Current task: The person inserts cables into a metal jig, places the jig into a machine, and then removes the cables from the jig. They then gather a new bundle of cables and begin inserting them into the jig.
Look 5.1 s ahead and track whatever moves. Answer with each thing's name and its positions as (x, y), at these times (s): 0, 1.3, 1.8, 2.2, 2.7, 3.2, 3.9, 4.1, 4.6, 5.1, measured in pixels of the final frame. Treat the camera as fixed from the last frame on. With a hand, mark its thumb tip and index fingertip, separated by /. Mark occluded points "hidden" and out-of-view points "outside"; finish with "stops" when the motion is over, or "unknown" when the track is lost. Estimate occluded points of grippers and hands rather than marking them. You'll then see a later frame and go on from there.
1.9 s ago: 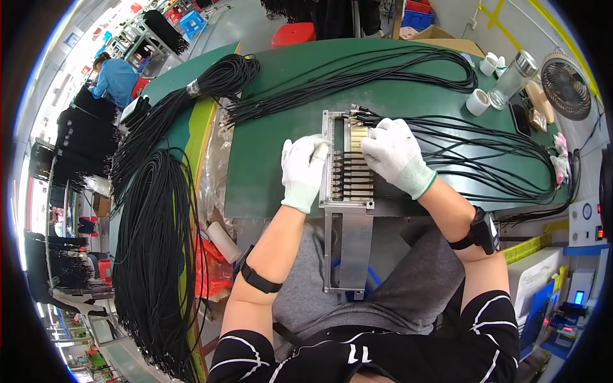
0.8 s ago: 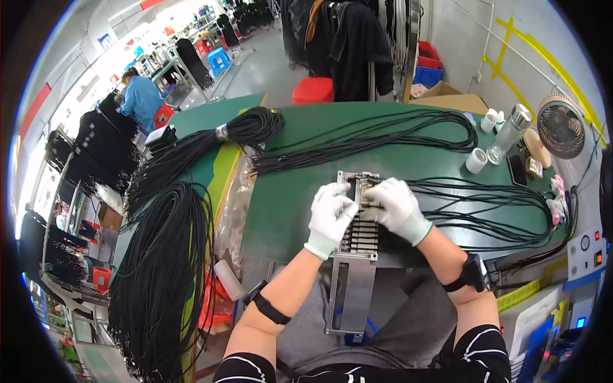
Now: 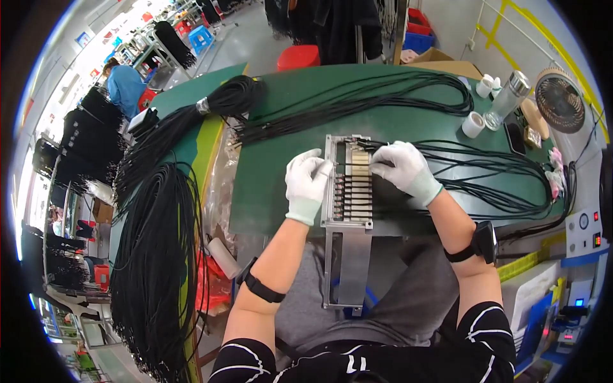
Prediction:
left hand: (326, 164)/(323, 161) (352, 179)/(351, 168) (343, 166)/(341, 165) (327, 161)/(323, 160) (336, 165)/(335, 158) (352, 176)/(351, 166) (326, 158)/(321, 157) (327, 159)/(324, 156) (335, 161)/(336, 153) (355, 175)/(354, 161)
right hand: (373, 171)/(377, 165) (385, 146)/(390, 142) (357, 173)/(361, 165) (373, 164)/(376, 162) (374, 164)/(377, 163) (383, 146)/(388, 140) (371, 162)/(373, 157) (371, 162)/(372, 158) (374, 159)/(374, 155) (382, 143)/(387, 138)

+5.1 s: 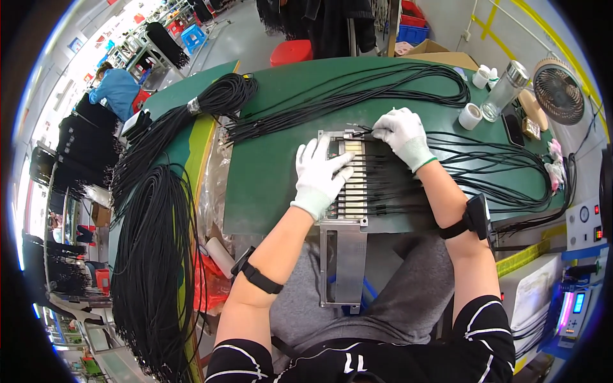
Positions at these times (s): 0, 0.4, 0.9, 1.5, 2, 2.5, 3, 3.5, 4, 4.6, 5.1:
left hand: (349, 169)/(347, 155) (335, 151)/(329, 151) (317, 148)/(316, 147) (339, 156)/(337, 145) (326, 148)/(319, 146) (324, 147)/(320, 148) (317, 144)/(316, 140) (349, 163)/(344, 145) (331, 144)/(325, 144) (315, 140)/(312, 136) (315, 141)/(315, 138)
right hand: (375, 135)/(381, 131) (353, 154)/(354, 146) (366, 148)/(370, 145) (364, 148)/(367, 143) (367, 142)/(371, 136) (360, 151)/(362, 144) (360, 141)/(363, 139) (367, 132)/(371, 128) (346, 152)/(349, 144) (366, 138)/(366, 134) (368, 137)/(365, 134)

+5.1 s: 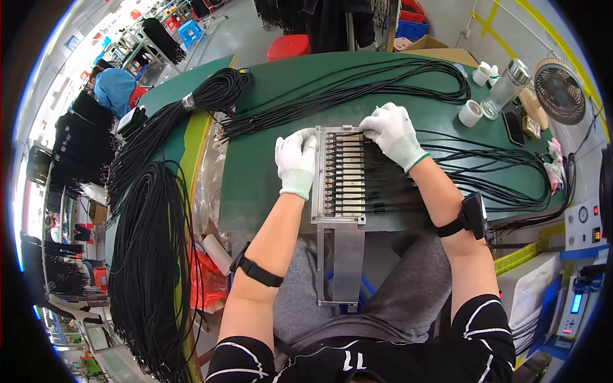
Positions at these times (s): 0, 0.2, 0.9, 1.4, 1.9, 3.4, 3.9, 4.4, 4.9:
hinged metal cable jig: (341, 185) (341, 184) (341, 179) (346, 178) (344, 171) (383, 207) (337, 173) (358, 178) hidden
hinged metal cable jig: hidden hidden hidden hidden hidden (495, 280) (361, 230) (370, 223) (354, 180)
bundle of black cables: (466, 174) (466, 174) (474, 177) (474, 177) (474, 177) (474, 177) (481, 175) (451, 185) (551, 313)
bundle of black cables: hidden hidden hidden hidden hidden (484, 321) (401, 284) (401, 281) (405, 270)
left hand: (312, 137)/(312, 133) (312, 138)/(312, 134) (305, 165)/(308, 154) (312, 167)/(313, 157) (309, 169)/(312, 159) (398, 272)/(417, 233) (342, 246)/(348, 224) (345, 240)/(350, 220) (323, 193)/(331, 172)
right hand: (366, 133)/(364, 130) (364, 135)/(358, 132) (367, 243)/(345, 242) (363, 192)/(362, 165) (420, 197)/(417, 183) (541, 283)/(541, 272) (348, 142)/(353, 116) (358, 134)/(376, 128) unknown

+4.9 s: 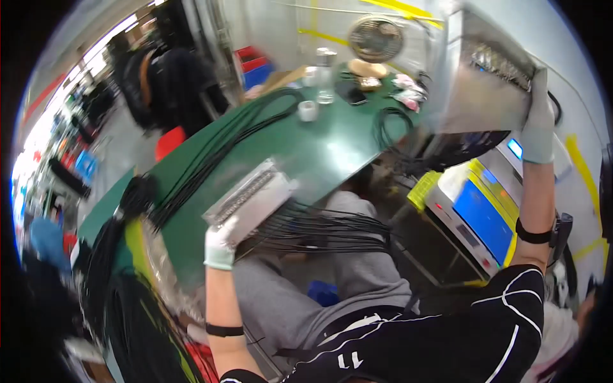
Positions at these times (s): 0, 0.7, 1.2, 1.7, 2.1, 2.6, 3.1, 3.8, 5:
hinged metal cable jig: (482, 77) (506, 197) (505, 199) (516, 193) (524, 184) (524, 184) hidden hidden hidden
hinged metal cable jig: (251, 201) (236, 204) (233, 205) (228, 202) (231, 202) (237, 206) (257, 205) (236, 229) (247, 231)
bundle of black cables: (445, 151) (481, 243) (472, 247) (474, 245) (475, 239) (475, 239) (475, 239) (475, 239) hidden
bundle of black cables: (321, 230) (332, 236) (331, 241) (330, 239) (333, 241) (337, 237) (320, 230) (323, 229) (305, 243)
left hand: (235, 220)/(235, 206) (217, 216)/(222, 208) (213, 216)/(219, 212) (209, 215)/(215, 211) (210, 211)/(215, 207) (232, 238)/(222, 230) (252, 245)/(224, 233) (153, 283)/(161, 251) (256, 247)/(227, 220)
right hand: (529, 70)/(510, 63) (520, 210)/(517, 219) (513, 214)/(521, 216) (512, 227)/(516, 230) (496, 273)/(509, 257) (467, 177)/(464, 174) (287, 176)/(299, 181) (313, 178)/(311, 177) (305, 254)/(306, 265)

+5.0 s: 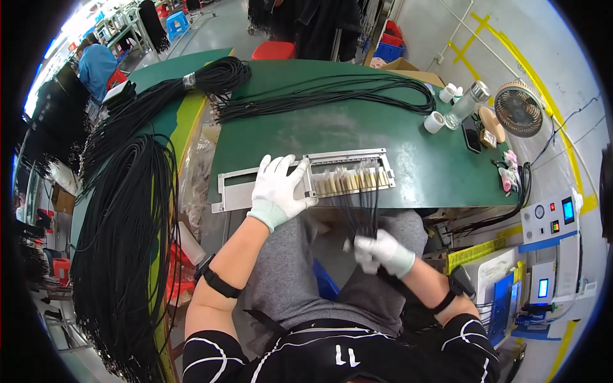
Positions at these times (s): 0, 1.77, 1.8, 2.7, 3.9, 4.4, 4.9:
bundle of black cables: (364, 230) (339, 89) (339, 90) (323, 92) stops
left hand: (312, 199)/(304, 157) (200, 96)/(219, 93) (207, 89)/(228, 87) (183, 164)/(177, 161) (119, 140)/(124, 138) (151, 138)/(141, 143) (136, 136)/(136, 145)
right hand: (357, 239)/(347, 247) (424, 92)/(418, 78) (420, 83)/(413, 69) (344, 173)/(344, 143) (348, 166)/(347, 144) stops

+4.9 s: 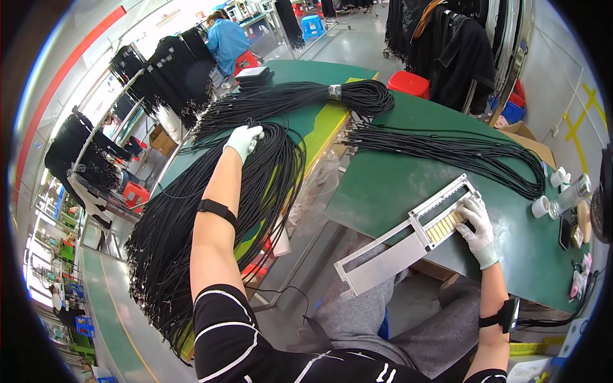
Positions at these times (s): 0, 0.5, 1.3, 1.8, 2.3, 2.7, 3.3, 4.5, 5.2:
bundle of black cables: hidden (215, 168) (199, 171) (233, 177) (193, 134) (194, 143) (376, 197) (510, 239) (507, 230)
left hand: (262, 127)/(260, 135) (267, 135)/(260, 134) (232, 127)/(232, 133) (309, 176)/(301, 162) (205, 163)/(194, 144) (148, 208)/(145, 200) (184, 189)/(190, 176) (380, 232)/(371, 226) (151, 245)/(151, 245)
right hand: (457, 228)/(461, 209) (457, 227)/(461, 210) (444, 186)/(436, 174) (283, 137)/(278, 149) (216, 55)/(221, 82) outside/(369, 16) (544, 167)/(534, 171) (475, 222)/(479, 204) (480, 217)/(482, 201)

